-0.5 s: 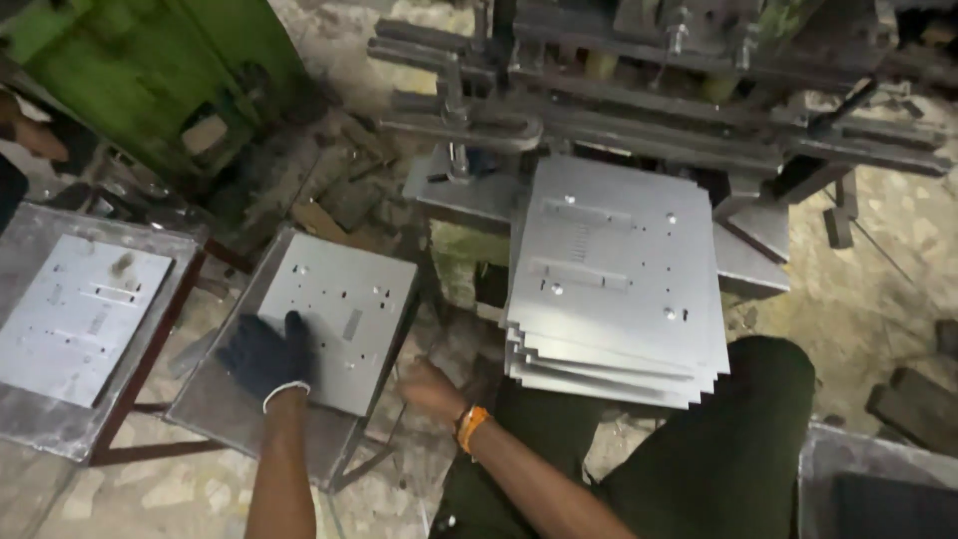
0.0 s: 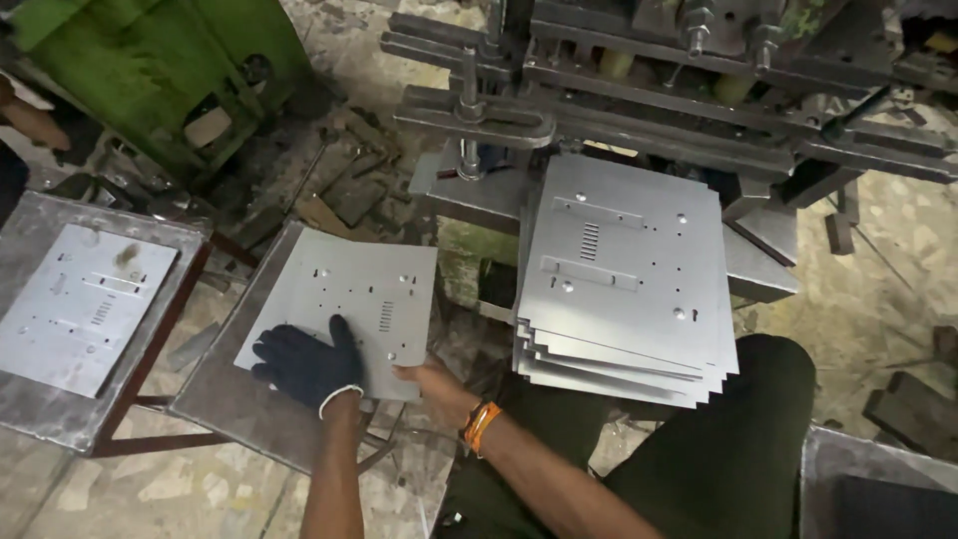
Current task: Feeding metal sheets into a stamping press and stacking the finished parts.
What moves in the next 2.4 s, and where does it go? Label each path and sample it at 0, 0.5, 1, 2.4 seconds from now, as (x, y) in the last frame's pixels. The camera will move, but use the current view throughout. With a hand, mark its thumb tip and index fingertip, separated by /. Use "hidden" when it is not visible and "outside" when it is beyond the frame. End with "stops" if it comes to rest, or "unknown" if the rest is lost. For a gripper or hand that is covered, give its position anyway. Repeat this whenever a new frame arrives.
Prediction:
perforated metal sheet: (344, 314) (346, 314) (332, 317) (649, 200)
left hand: (337, 320)/(272, 326) (286, 293)/(271, 324) (254, 304)/(254, 338) (569, 169)/(575, 175)
right hand: (394, 369)/(387, 356) (405, 357)/(395, 354) (396, 352)/(393, 347) (738, 213)/(731, 221)

